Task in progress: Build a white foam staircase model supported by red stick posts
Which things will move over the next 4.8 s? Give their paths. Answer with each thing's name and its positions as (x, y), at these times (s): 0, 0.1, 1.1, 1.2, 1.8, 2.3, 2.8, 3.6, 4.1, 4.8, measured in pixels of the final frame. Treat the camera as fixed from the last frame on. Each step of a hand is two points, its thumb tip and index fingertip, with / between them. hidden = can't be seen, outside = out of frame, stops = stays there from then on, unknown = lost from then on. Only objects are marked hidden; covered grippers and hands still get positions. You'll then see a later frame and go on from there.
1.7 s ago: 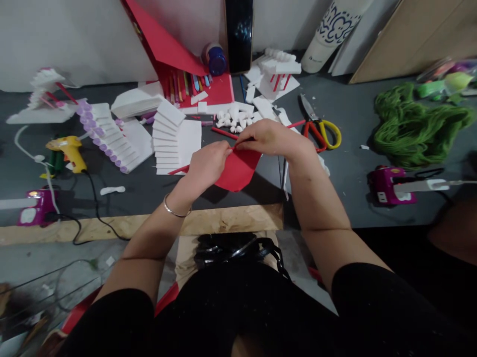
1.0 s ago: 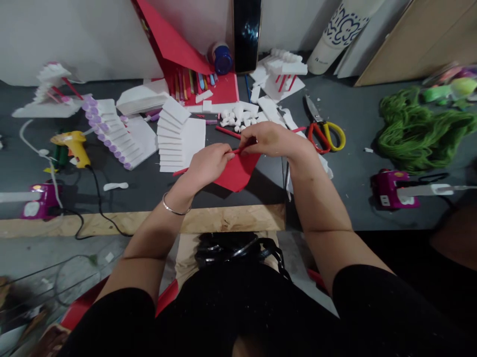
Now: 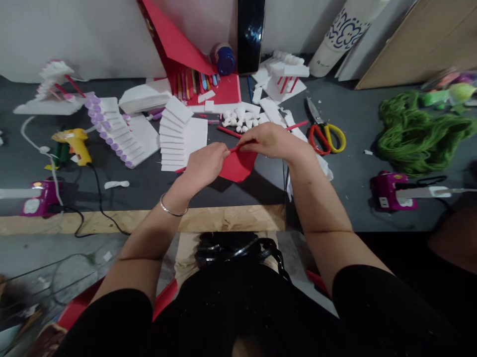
red paper sheet rolled into a stick: (238, 156) (239, 156) (239, 155) (239, 155) (241, 153) (242, 149) (245, 148) (246, 143) (253, 130) (254, 110)
left hand: (226, 153)/(224, 159) (227, 153)/(225, 159) (233, 153)/(229, 162) (231, 153)/(228, 162) (234, 152)/(231, 162) (234, 151)/(230, 159) (238, 150)/(232, 160) (239, 148)/(237, 159) (244, 139)/(243, 150) (244, 132)/(243, 141)
right hand: (241, 150)/(235, 153) (242, 149)/(236, 153) (239, 149)/(238, 152) (242, 147)/(239, 152) (244, 144)/(243, 150) (245, 141)/(245, 148) (247, 139)/(248, 146) (247, 138)/(246, 145) (250, 129)/(243, 127) (236, 120)/(247, 130)

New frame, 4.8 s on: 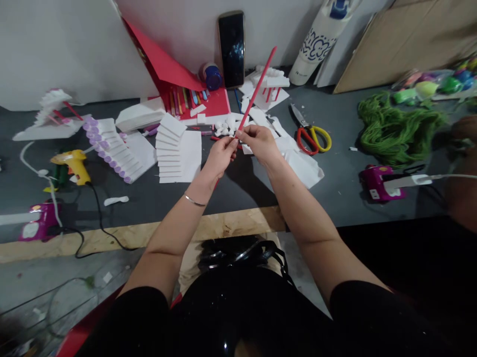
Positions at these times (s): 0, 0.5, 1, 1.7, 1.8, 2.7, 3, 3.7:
right hand: (228, 130)/(239, 138) (237, 133)/(239, 141) (235, 138)/(241, 146) (237, 139)/(242, 146) (235, 141)/(240, 146) (237, 146)/(242, 150) (242, 135)/(246, 143) (231, 142)/(237, 149)

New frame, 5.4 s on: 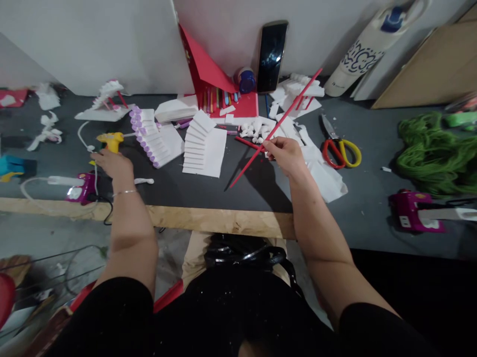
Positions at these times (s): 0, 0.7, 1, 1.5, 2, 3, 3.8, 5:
red paper sheet rolled into a stick: (276, 128) (300, 122) (278, 125) (261, 121) (220, 112) (216, 116) (229, 112) (237, 109)
yellow hot glue gun: (112, 141) (239, 143) (244, 146) (242, 139) (244, 145) (265, 134) (278, 142) hidden
left hand: (127, 146)/(117, 139) (236, 160)/(229, 156) (241, 157)/(241, 155) (245, 151)/(243, 152) (223, 142)/(219, 145) (220, 143)/(216, 146) (231, 141)/(228, 146) (234, 146)/(231, 144)
right hand: (258, 142)/(265, 150) (283, 144)/(289, 150) (261, 146)/(269, 153) (243, 146)/(252, 157) (227, 162)/(236, 154) (260, 151)/(263, 147) (265, 149)/(263, 153) unknown

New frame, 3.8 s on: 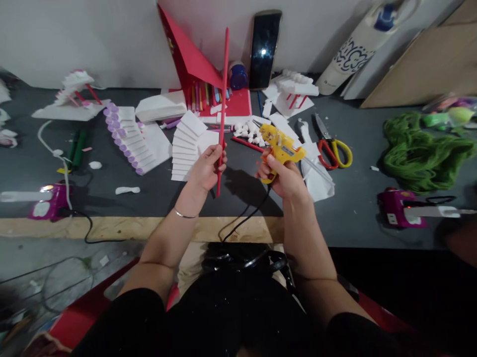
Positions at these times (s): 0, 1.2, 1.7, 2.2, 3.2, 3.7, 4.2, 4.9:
red paper sheet rolled into a stick: (223, 112) (233, 110) (230, 109) (232, 109) (226, 110) (232, 111) (233, 109) (229, 100)
yellow hot glue gun: (279, 147) hidden (254, 167) (259, 165) (269, 163) (282, 154) (282, 153) (253, 167)
left hand: (225, 144)/(223, 149) (230, 150)/(226, 148) (229, 149)/(223, 147) (230, 150)/(226, 148) (227, 151)/(223, 149) (233, 157)/(228, 152) (234, 158)/(228, 153) (228, 149)/(214, 147)

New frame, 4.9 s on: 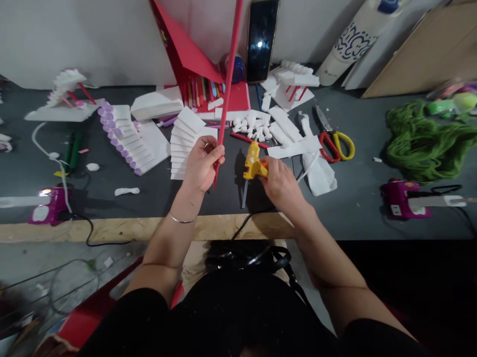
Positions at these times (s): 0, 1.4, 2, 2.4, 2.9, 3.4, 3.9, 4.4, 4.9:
red paper sheet rolled into a stick: (227, 93) (260, 102) (261, 115) (265, 115) (264, 119) (269, 116) (264, 123) (282, 111) (291, 103)
yellow hot glue gun: (253, 163) (248, 172) stops
left hand: (228, 145)/(213, 144) (248, 138)/(247, 150) (249, 141)/(245, 162) (239, 129)/(246, 159) (251, 148)/(241, 166) (248, 145)/(246, 166) (251, 147)/(247, 169) (228, 149)/(230, 147) (213, 174)/(218, 156)
right hand: (264, 177)/(259, 163) (238, 115)/(246, 131) (252, 97)/(253, 121) (258, 93)/(258, 119) (256, 95)/(258, 120) (260, 96)/(263, 118) (256, 96)/(261, 122) (278, 86)/(277, 113) (282, 87)/(284, 107)

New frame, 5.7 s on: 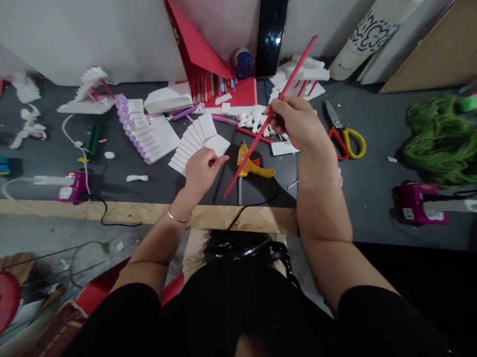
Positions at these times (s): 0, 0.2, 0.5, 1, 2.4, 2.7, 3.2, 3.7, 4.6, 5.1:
red paper sheet rolled into a stick: (270, 117) (275, 114) (270, 120) (265, 122) (238, 162) (237, 164) (236, 166) (227, 174) (221, 172) (210, 179)
scissors with red and yellow handles: (342, 134) (342, 134) (342, 134) (342, 134) (342, 134) (342, 134) (342, 134) (342, 134) (346, 128) (351, 124)
left hand: (223, 157)/(218, 167) (232, 159)/(234, 161) (236, 144)/(236, 143) (243, 127)/(237, 145) (252, 144)/(257, 152) (251, 145)/(254, 153) (248, 145)/(252, 152) (240, 143)/(245, 151) (231, 144)/(239, 148) (225, 154)/(228, 156)
right hand: (263, 96)/(269, 115) (265, 95)/(272, 114) (258, 100)/(269, 119) (255, 102)/(264, 116) (252, 109)/(256, 125) (261, 113)/(261, 121) (256, 126)/(262, 127) (323, 134)/(327, 134) (347, 149)/(354, 136) (340, 146)/(356, 127)

